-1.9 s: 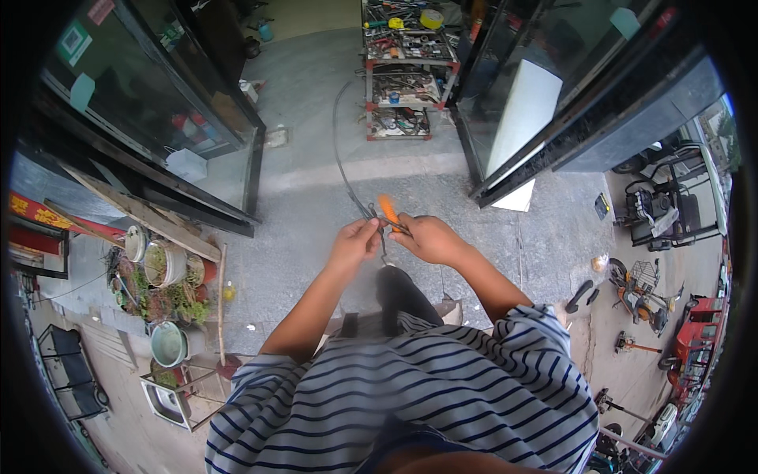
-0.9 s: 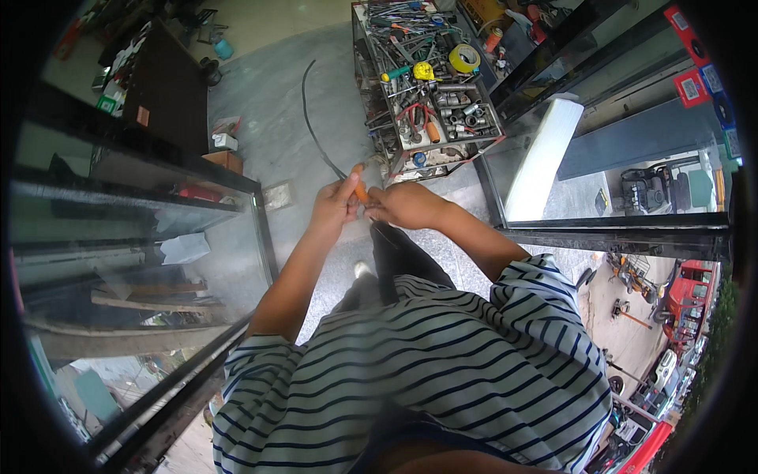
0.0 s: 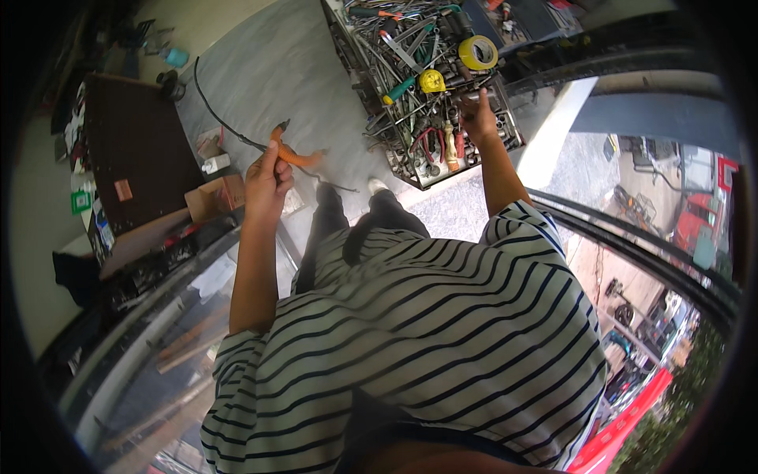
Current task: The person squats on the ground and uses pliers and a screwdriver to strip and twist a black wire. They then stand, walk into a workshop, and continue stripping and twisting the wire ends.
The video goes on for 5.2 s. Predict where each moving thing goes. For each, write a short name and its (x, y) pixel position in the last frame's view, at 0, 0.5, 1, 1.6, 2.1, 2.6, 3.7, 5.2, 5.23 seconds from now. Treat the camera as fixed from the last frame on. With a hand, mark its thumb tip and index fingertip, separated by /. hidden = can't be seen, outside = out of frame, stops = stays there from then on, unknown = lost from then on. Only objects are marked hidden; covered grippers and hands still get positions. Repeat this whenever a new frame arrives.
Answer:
short orange cable with ring terminals: (291, 156) (220, 105) (224, 31) outside outside outside outside hidden hidden
long black wire: (246, 140) (186, 91) (191, 22) outside outside outside outside hidden hidden
left hand: (274, 142)/(281, 156) (205, 95)/(211, 110) (212, 24)/(216, 33) outside outside outside outside unknown
right hand: (481, 91)/(458, 99) (458, 61)/(417, 55) (414, 11)/(386, 20) outside outside outside outside unknown

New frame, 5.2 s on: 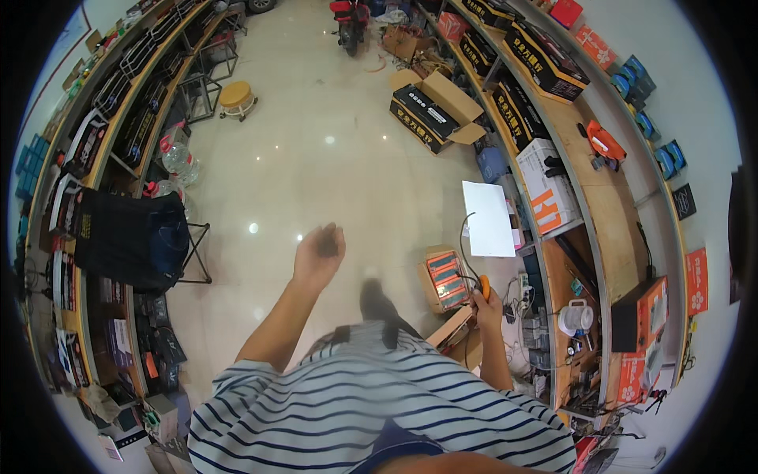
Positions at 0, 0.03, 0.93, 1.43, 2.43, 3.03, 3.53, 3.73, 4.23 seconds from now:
short orange cable with ring terminals: (484, 284) (484, 274) (438, 57) (422, 29) (423, 8) (423, 1) outside outside outside
long black wire: (470, 268) (469, 259) (429, 52) (416, 27) (418, 7) (419, 2) outside outside outside
handful of small dark metal parts: (327, 243) (329, 229) (343, 43) (327, 21) outside hidden hidden hidden hidden
left hand: (316, 241)/(326, 240) (319, 221)/(329, 220) (339, 38)/(345, 39) (325, 18)/(329, 17) outside outside outside outside outside
right hand: (472, 295)/(471, 288) (472, 281)/(471, 274) (432, 58)/(431, 60) (418, 29)/(418, 33) (420, 6)/(420, 10) outside/(420, 4) outside outside outside

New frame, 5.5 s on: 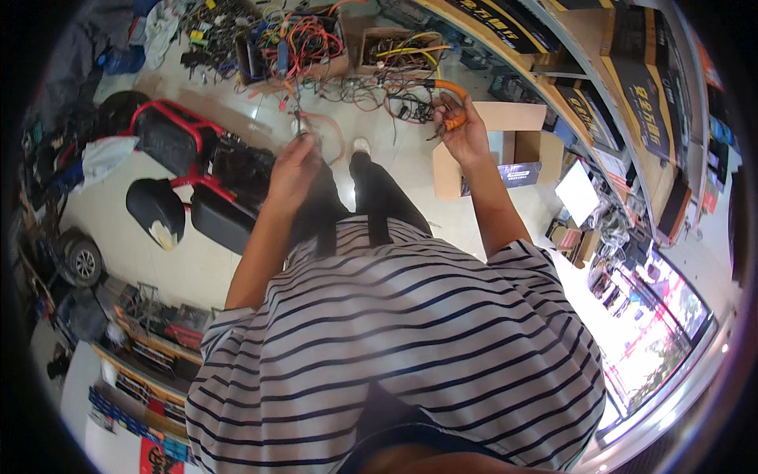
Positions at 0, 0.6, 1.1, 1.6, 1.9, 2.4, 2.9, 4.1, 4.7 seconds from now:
short orange cable with ring terminals: (459, 95) (369, 165) (327, 221) (331, 224) (326, 211) (319, 210) (304, 205) (320, 196) (313, 249)
short dark blue wire with ring terminals: (300, 128) (299, 163) (299, 188) (291, 224) (291, 222) (292, 219) (293, 217) (301, 205) (293, 259)
curved orange cable with red and yellow ends: (336, 128) (336, 128) (336, 128) (336, 128) (336, 128) (336, 128) (339, 123) (403, 38) (403, 38)
left hand: (308, 138)/(314, 137) (323, 126)/(334, 131) (294, 181)/(306, 187) (297, 215)/(305, 218) (308, 206)/(316, 214) (312, 215)/(314, 222) (300, 216)/(296, 216) (302, 203)/(305, 203) (290, 260)/(299, 260)
right hand: (470, 97)/(444, 97) (381, 168)/(367, 193) (327, 222)/(329, 248) (316, 217)/(325, 233) (342, 163)/(350, 162) (342, 136)/(343, 132) (332, 130)/(327, 124) (386, 172)/(387, 161) (330, 238)/(326, 234)

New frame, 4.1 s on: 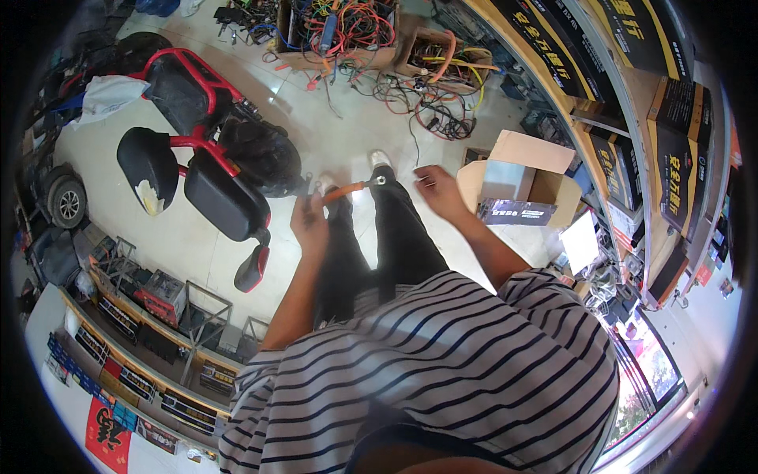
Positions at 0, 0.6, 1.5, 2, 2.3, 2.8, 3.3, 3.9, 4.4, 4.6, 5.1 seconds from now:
short orange cable with ring terminals: (338, 193) (321, 255) (252, 347) (327, 276) (347, 231) (327, 195) (318, 200) (341, 236) (280, 327) (247, 362) (183, 378)
short dark blue wire with ring terminals: (314, 199) (295, 261) (228, 345) (286, 283) (324, 233) hidden hidden hidden hidden (230, 367) (184, 389)
left hand: (316, 197)/(318, 198) (291, 261)/(301, 263) (216, 337)/(228, 351) (273, 273)/(293, 285) (310, 228)/(327, 231) (284, 187)/(307, 198) (273, 190)/(294, 201) (296, 238)/(310, 240) (242, 331)/(258, 336) (222, 365)/(235, 372) (180, 391)/(181, 380)
right hand: (417, 184)/(420, 172) (345, 247)/(340, 241) (264, 335)/(259, 336) (324, 293)/(319, 269) (360, 216)/(360, 215) (359, 179)/(352, 180) (350, 182)/(341, 184) (377, 222)/(367, 219) (302, 307)/(293, 307) (253, 347)/(247, 348) (171, 368)/(172, 362)

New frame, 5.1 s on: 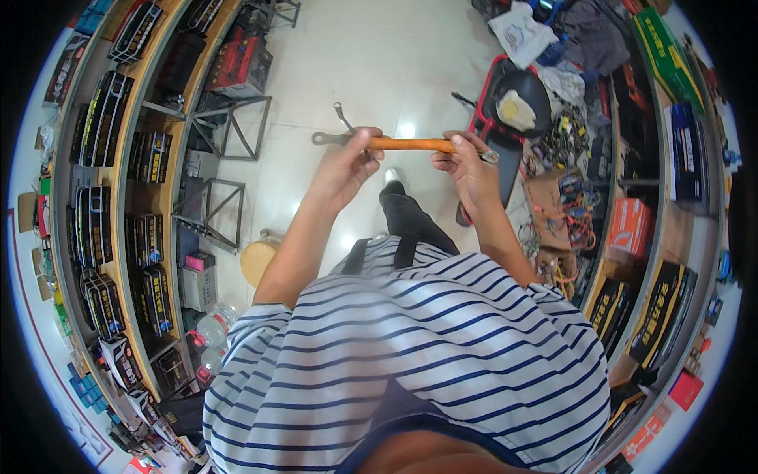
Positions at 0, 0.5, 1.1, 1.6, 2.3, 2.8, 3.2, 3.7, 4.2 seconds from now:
short orange cable with ring terminals: (409, 145) outside outside outside outside outside outside hidden outside
short dark blue wire with ring terminals: (355, 134) outside outside outside outside outside outside outside outside
left hand: (365, 127)/(379, 132) (324, 1)/outside outside outside outside outside outside outside outside
right hand: (459, 138)/(448, 135) outside outside outside outside outside outside unknown

